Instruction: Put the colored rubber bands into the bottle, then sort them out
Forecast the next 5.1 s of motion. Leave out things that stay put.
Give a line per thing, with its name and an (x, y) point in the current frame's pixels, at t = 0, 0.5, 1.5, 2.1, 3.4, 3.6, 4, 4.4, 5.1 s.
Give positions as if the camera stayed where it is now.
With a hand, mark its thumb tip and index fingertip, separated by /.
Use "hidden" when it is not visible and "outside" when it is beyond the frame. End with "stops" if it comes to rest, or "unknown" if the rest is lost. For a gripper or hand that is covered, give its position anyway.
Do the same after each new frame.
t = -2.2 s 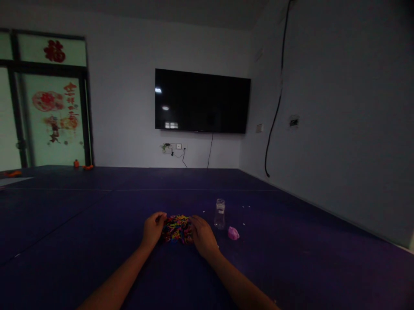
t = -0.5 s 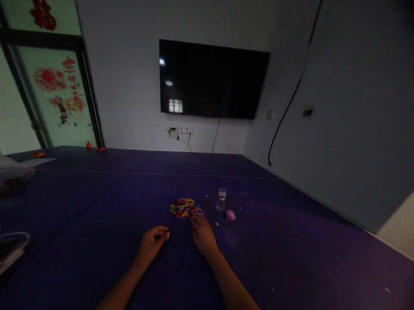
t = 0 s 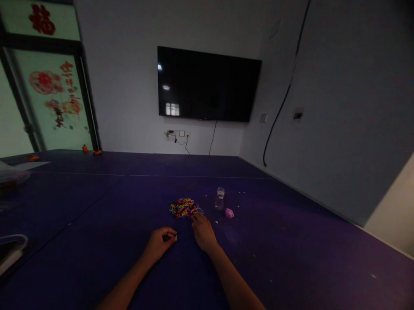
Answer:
left hand: (177, 238)/(177, 236) (177, 238)/(180, 237) (170, 226)/(174, 223) (169, 226)/(172, 221) (169, 226)/(172, 223) (169, 226)/(173, 223) (169, 216)/(172, 215) (165, 214)/(168, 214) (166, 215)/(168, 216)
right hand: (194, 225)/(190, 216) (194, 224)/(188, 218) (178, 243)/(169, 243) (178, 245)/(173, 246) (178, 245)/(172, 245) (180, 240)/(173, 238) (188, 218)/(183, 214) (185, 219)/(181, 214) (186, 218)/(182, 211)

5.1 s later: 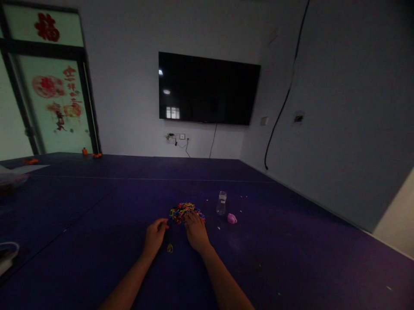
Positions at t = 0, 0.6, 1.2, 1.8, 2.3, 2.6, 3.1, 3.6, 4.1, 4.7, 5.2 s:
left hand: (166, 220)/(169, 222) (166, 220)/(169, 222) (166, 220)/(169, 222) (167, 221)/(170, 222) (167, 220)/(169, 223) (167, 220)/(169, 223) (168, 219)/(171, 222) (167, 219)/(171, 230) (168, 219)/(172, 232) (169, 219)/(173, 229) (172, 221)/(176, 229)
right hand: (187, 224)/(183, 216) (185, 226)/(183, 219) (188, 223)/(184, 215) (191, 221)/(185, 223) (189, 224)/(185, 221) (189, 221)/(183, 220) (186, 224)/(179, 229) (182, 234)/(175, 243) (181, 237)/(174, 247) (197, 220)/(191, 221) (197, 221)/(193, 223)

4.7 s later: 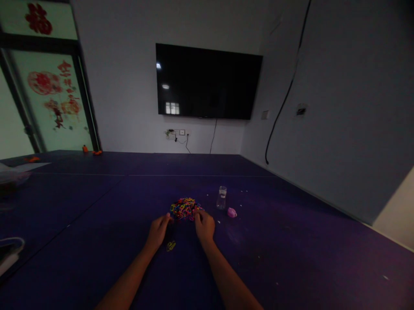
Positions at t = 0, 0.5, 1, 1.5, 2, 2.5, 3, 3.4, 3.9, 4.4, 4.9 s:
left hand: (169, 214)/(174, 223) (172, 216)/(177, 223) (172, 215)/(176, 224) (172, 214)/(176, 224) (173, 215)/(176, 224) (180, 223)/(179, 225) (177, 220)/(177, 224) (169, 218)/(173, 212) (168, 214)/(171, 213) (170, 214)/(174, 211) (174, 217)/(177, 210)
right hand: (197, 214)/(192, 215) (198, 215)/(193, 217) (199, 211)/(194, 209) (200, 208)/(196, 206) (197, 209)/(193, 207) (187, 214)/(182, 213) (183, 218)/(176, 217) (191, 214)/(186, 214) (172, 239)/(169, 241) (208, 212)/(204, 216) (205, 214)/(202, 218)

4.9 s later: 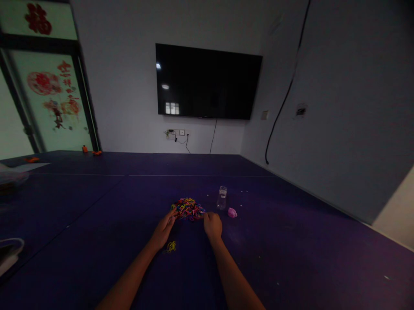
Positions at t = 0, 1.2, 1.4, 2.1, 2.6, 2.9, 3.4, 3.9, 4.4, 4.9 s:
left hand: (174, 217)/(177, 210) (167, 213)/(173, 211) stops

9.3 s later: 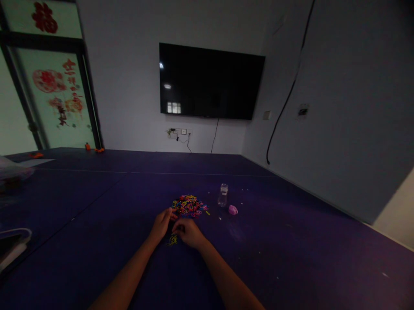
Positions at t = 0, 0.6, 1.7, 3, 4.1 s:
right hand: (177, 232)/(173, 232) (167, 243)/(168, 232) (195, 215)/(188, 211) (189, 218)/(182, 210) (185, 219)/(179, 212)

